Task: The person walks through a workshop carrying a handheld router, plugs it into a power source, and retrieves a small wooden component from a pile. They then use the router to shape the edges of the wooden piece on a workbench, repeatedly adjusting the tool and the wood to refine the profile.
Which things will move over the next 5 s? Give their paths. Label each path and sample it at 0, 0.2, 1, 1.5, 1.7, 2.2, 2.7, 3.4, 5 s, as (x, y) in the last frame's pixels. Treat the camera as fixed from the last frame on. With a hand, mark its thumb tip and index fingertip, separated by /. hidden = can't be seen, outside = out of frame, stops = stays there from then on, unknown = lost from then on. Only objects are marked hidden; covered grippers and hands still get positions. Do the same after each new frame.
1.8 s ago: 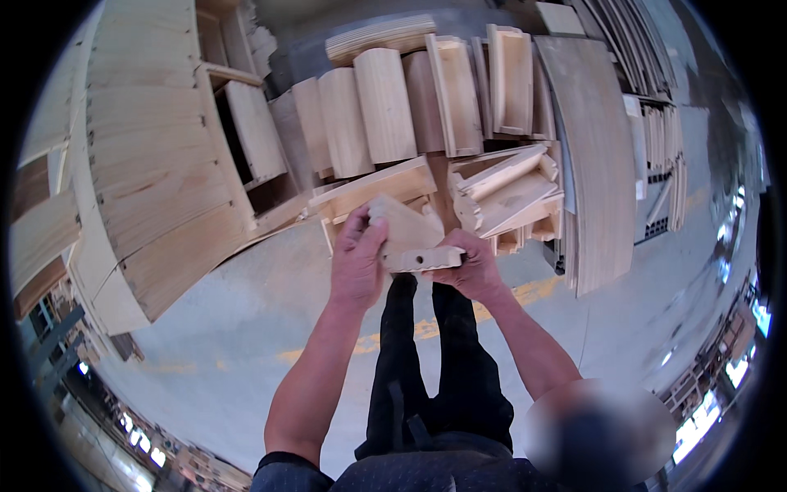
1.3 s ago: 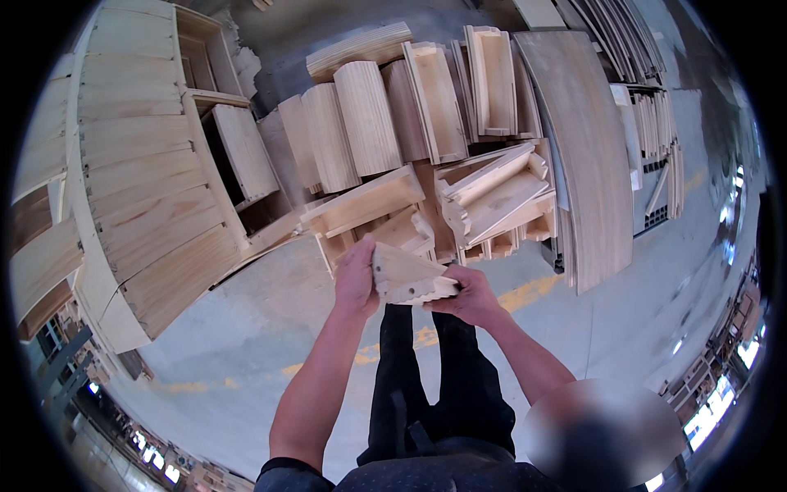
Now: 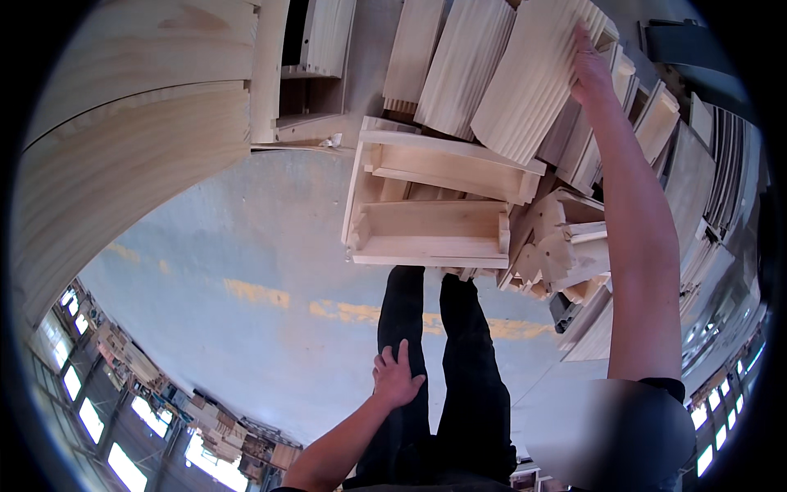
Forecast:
left hand: (421, 378)/(400, 341) (421, 378)/(401, 341) (405, 370)/(394, 332) (477, 409)/(469, 397) outside/(528, 485) outside outside outside (434, 484)/(435, 482)
right hand: (580, 23)/(568, 32) (563, 30)/(571, 40) (463, 370)/(464, 375) (472, 428)/(468, 423) (505, 464)/(514, 453) outside outside outside/(426, 491) (400, 483)/(399, 480)

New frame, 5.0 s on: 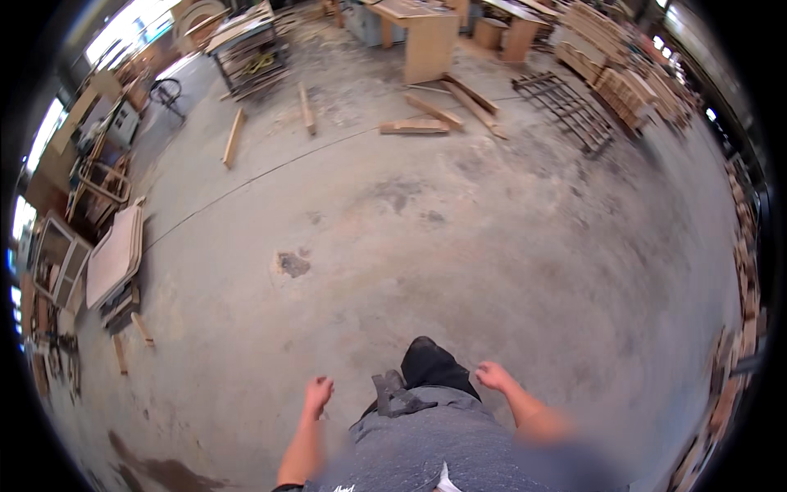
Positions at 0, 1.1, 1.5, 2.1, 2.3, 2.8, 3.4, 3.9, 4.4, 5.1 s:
left hand: (331, 381)/(330, 382) (287, 127)/(284, 132) (296, 89)/(293, 96) (286, 47)/(283, 53) (287, 39)/(284, 44) (286, 29)/(284, 33) (285, 11)/(284, 14) (284, 7)/(283, 10) (281, 6)/(280, 9) (272, 12)/(270, 15)
right hand: (475, 372)/(477, 367) (392, 119)/(393, 124) (372, 68)/(375, 71) (342, 37)/(343, 40) (342, 37)/(343, 40) (322, 13)/(323, 14) (321, 14)/(323, 16) outside/(316, 1) (310, 2)/(311, 4) outside

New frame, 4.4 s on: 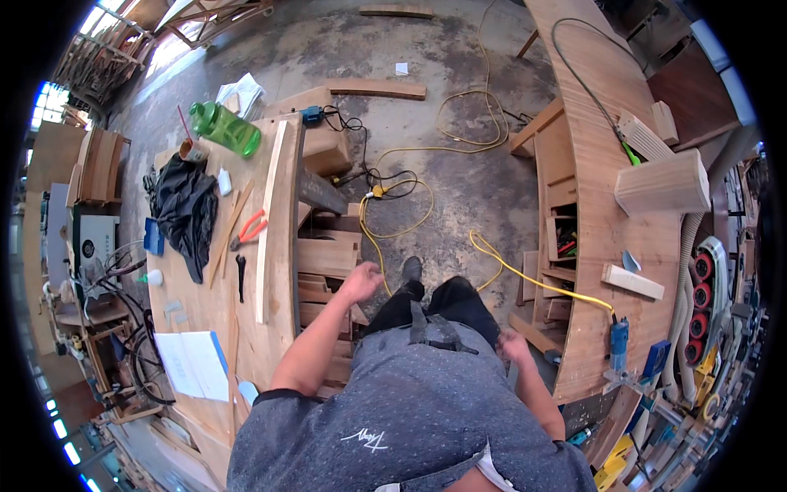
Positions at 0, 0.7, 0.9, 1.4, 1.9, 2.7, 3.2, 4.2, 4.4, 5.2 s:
blue handheld router with black cord: (312, 116) (312, 116) (312, 116) (301, 121) (390, 37) (663, 124) (720, 186) (729, 201) (720, 251) (735, 239)
rounded wooden corner assembly: (662, 186) (662, 186) (662, 186) (662, 186) (662, 186) (662, 186) (662, 186) (662, 186) (662, 186) (672, 206)
left hand: (382, 278)/(375, 268) (348, 155)/(338, 160) (321, 123)/(315, 138) (301, 119)/(303, 121) (397, 51)/(385, 46) (680, 107)/(668, 140) (734, 168)/(736, 186) (732, 224)/(745, 227) (706, 189)/(729, 177) (668, 189)/(671, 180)
right hand: (497, 343)/(497, 337) (519, 183)/(517, 183) (512, 187)/(512, 188) (496, 212)/(498, 216) (487, 117)/(490, 111) (658, 131)/(678, 127) (675, 161)/(691, 182) (683, 209)/(708, 240) (688, 222)/(710, 253) (708, 220)/(715, 247)

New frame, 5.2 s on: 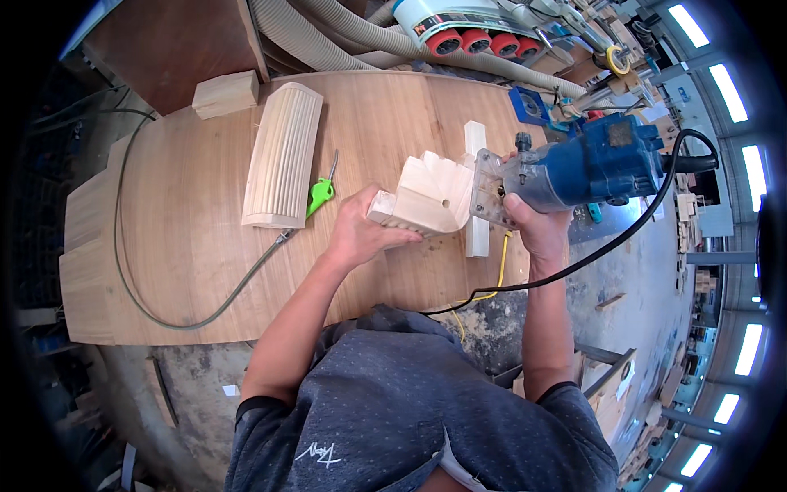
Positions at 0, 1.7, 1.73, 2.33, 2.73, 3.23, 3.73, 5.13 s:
blue handheld router with black cord: (580, 170) (566, 144) (565, 144) (565, 140) (564, 138) (561, 135) (560, 136) (556, 139)
rounded wooden corner assembly: (427, 200) (434, 221) stops
left hand: (418, 239)/(390, 212) (428, 253)/(398, 226) stops
right hand: (506, 198)/(529, 153) (495, 173)/(517, 130) (495, 172)/(517, 130) (497, 168)/(518, 125) (496, 166)/(519, 123) (494, 164)/(517, 121) (493, 163)/(514, 122) (487, 167)/(511, 123)

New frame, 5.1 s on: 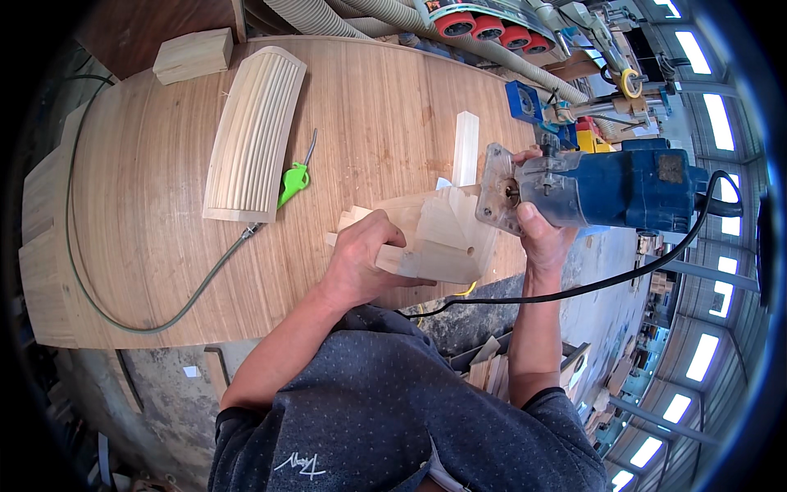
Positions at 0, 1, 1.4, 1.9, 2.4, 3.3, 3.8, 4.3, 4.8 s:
blue handheld router with black cord: (598, 189) (598, 257) (583, 241) (589, 203) (599, 201) (597, 180) (597, 183) (597, 190) (595, 202)
rounded wooden corner assembly: (434, 237) (404, 216) (385, 211) (411, 223) (429, 239) (435, 238) stops
left hand: (424, 277)/(398, 250) (408, 267)/(382, 215) (391, 263)/(362, 209) (413, 269)/(383, 230) (416, 272)/(392, 247) (412, 275)/(397, 247) (415, 274)/(396, 247) (422, 277)/(398, 248) (424, 277)/(397, 246)
right hand: (521, 204)/(547, 152) (539, 249)/(571, 215) (529, 240)/(543, 216) (509, 223)/(537, 180) (512, 213)/(542, 170) (523, 193)/(548, 147) (522, 196)/(548, 149) (520, 204)/(549, 154) (518, 215)/(553, 164)

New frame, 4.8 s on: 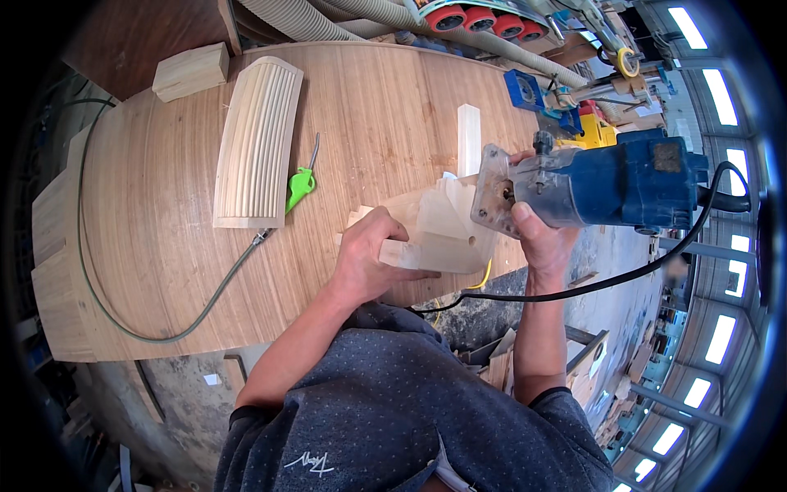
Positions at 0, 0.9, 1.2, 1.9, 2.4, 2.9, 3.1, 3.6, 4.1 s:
blue handheld router with black cord: (594, 186) (593, 222) (592, 230) (593, 251) (591, 268) (582, 283) (581, 283) (573, 282) (558, 280)
rounded wooden corner assembly: (438, 229) (434, 225) (435, 223) (440, 219) (441, 219) (444, 218) (444, 219) (438, 215) (427, 213)
left hand: (430, 272)/(401, 243) (429, 267)/(404, 238) (428, 264)/(401, 238) (426, 262)/(400, 236) (431, 264)/(400, 237) (430, 262)/(403, 235) (434, 263)/(405, 237) (433, 264)/(411, 233) (429, 245)/(417, 229)
right hand: (516, 205)/(550, 150) (509, 241)/(539, 184) (508, 249)/(538, 192) (502, 271)/(540, 208) (497, 291)/(546, 214) (479, 307)/(540, 223) (477, 306)/(539, 224) (457, 312)/(520, 213) (435, 312)/(504, 210)

